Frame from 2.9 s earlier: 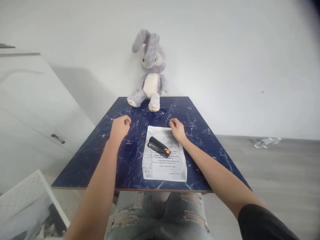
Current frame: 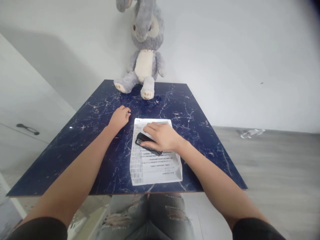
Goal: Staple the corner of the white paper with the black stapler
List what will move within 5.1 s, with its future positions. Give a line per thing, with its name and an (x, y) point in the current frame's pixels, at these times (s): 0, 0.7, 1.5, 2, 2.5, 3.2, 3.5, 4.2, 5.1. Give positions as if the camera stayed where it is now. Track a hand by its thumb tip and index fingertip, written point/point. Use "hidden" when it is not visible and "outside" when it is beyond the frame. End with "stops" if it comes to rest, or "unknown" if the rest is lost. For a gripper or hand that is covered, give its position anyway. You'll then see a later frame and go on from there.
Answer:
black stapler with orange button: (149, 144) (185, 111) (178, 114) (171, 125) (166, 131) (177, 120) (163, 136) (160, 139) (157, 142)
white printed paper: (155, 153) (155, 152) (154, 161) (151, 167) (143, 166) (146, 154) (156, 147) (152, 148) (152, 148)
left hand: (129, 114)/(131, 113) (146, 121)/(144, 120) (151, 123)/(151, 123) (152, 126)/(152, 126) (151, 125)/(151, 125) (145, 123)/(149, 121) (150, 128)/(155, 122) (143, 123)/(151, 122) (131, 124)/(127, 126)
right hand: (142, 144)/(147, 135) (186, 103)/(182, 104) (176, 107)/(175, 98) (170, 133)/(162, 123) (164, 135)/(164, 131) (172, 106)/(172, 107) (149, 128)/(150, 127) (172, 150)/(153, 138) (167, 137)/(176, 139)

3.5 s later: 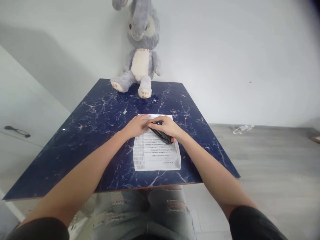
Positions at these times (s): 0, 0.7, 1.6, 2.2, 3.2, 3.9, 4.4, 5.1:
black stapler with orange button: (162, 133) (161, 136) (156, 142) stops
left hand: (148, 126)/(153, 121) (141, 121)/(149, 120) (130, 122)/(127, 125) (127, 120)/(120, 126) (138, 140)/(132, 137) (140, 143)/(136, 137) (138, 145)/(134, 138) (139, 144)/(133, 137)
right hand: (149, 126)/(149, 125) (172, 145)/(153, 135) (166, 133)/(174, 136) (167, 131)/(177, 137) (166, 133)/(179, 129) (167, 128)/(176, 126) (168, 125)/(173, 124) (171, 122)/(178, 126)

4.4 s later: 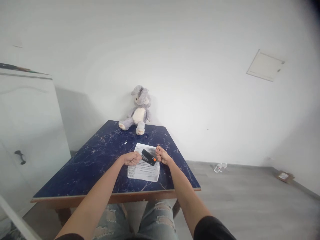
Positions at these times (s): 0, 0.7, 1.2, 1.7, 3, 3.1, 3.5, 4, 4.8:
black stapler with orange button: (149, 157) (149, 157) (149, 157) (149, 157) (147, 155) (147, 155) (146, 149) (143, 150) (146, 151)
left hand: (136, 163)/(134, 158) (137, 162)/(133, 157) (135, 150)/(127, 151) (133, 145)/(128, 148) (137, 141)/(141, 148) (137, 140)/(141, 147) (134, 138)/(138, 142) (139, 145)/(140, 144) (136, 137)/(137, 138)
right hand: (155, 150)/(159, 151) (157, 148)/(162, 153) (156, 151)/(163, 154) (156, 149)/(162, 153) (153, 158)/(149, 154) (152, 157)/(148, 153) (147, 154)/(143, 148) (147, 151)/(142, 148) (146, 155)/(145, 152)

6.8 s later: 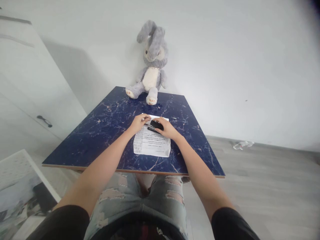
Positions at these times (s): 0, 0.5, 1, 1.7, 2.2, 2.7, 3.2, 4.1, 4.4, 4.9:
black stapler with orange button: (155, 125) (156, 126) (156, 126) (158, 126) (157, 128) (155, 130) (169, 134) (127, 128) (127, 129) (150, 133)
white printed paper: (153, 137) (153, 137) (153, 137) (153, 137) (153, 137) (153, 137) (168, 139) (130, 136) (131, 136) (149, 139)
left hand: (150, 119)/(151, 119) (149, 125)/(150, 124) (149, 126)/(150, 125) (147, 126)/(147, 125) (152, 133)/(151, 126) (144, 112)/(144, 117) (140, 109)/(138, 117) (84, 107)/(97, 116) (90, 107)/(99, 116) (115, 102)/(115, 112)
right hand: (155, 129)/(153, 121) (157, 130)/(154, 123) (157, 130)/(154, 122) (158, 129)/(155, 123) (155, 132)/(153, 125) (155, 134)/(156, 131) (169, 121)/(170, 118) (127, 116)/(126, 113) (129, 118)/(124, 117) (155, 122)/(151, 118)

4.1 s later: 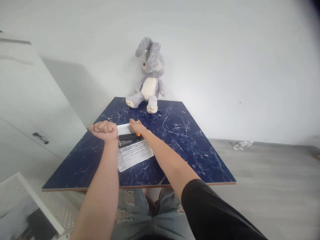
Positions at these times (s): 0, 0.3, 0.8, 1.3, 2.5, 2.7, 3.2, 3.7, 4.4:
black stapler with orange button: (130, 139) (130, 139) (154, 142) (156, 141) (182, 123) (185, 120) (176, 122) (177, 123) (173, 132)
white printed paper: (134, 147) (135, 147) (154, 148) (158, 149) (155, 143) (156, 149) (156, 157) (156, 156) (157, 160)
left hand: (89, 123)/(101, 130) (94, 121)/(103, 130) (119, 114)/(119, 124) (144, 127)/(142, 129) (145, 121)/(145, 125) (151, 125)/(149, 126) (158, 131)/(155, 131) (156, 128)/(154, 131) (158, 132)/(152, 135)
right hand: (129, 127)/(128, 124) (132, 129)/(126, 127) (158, 130)/(153, 127) (154, 145)/(155, 140) (187, 116)/(184, 117) (190, 116)/(188, 116) (178, 116)/(177, 117) (176, 118)/(177, 114) (168, 139)/(167, 131)

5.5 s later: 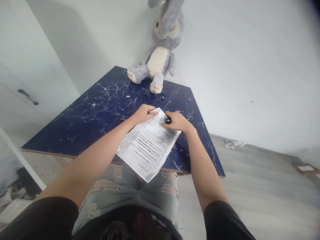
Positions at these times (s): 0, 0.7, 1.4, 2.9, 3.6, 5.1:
black stapler with orange button: (169, 120) (182, 110) (175, 118) (179, 124) (180, 119) (155, 116)
white printed paper: (150, 143) (153, 125) (152, 122) (153, 126) (161, 127) (156, 127)
left hand: (158, 114)/(151, 116) (147, 99)/(144, 103) (140, 99)/(141, 103) (143, 103)/(142, 107) (153, 117)/(155, 113) (140, 92)/(147, 100)
right hand: (162, 124)/(167, 121) (176, 111)/(178, 111) (173, 123)/(174, 122) (154, 119)/(157, 116) (178, 124)/(176, 120) (157, 122)/(150, 111)

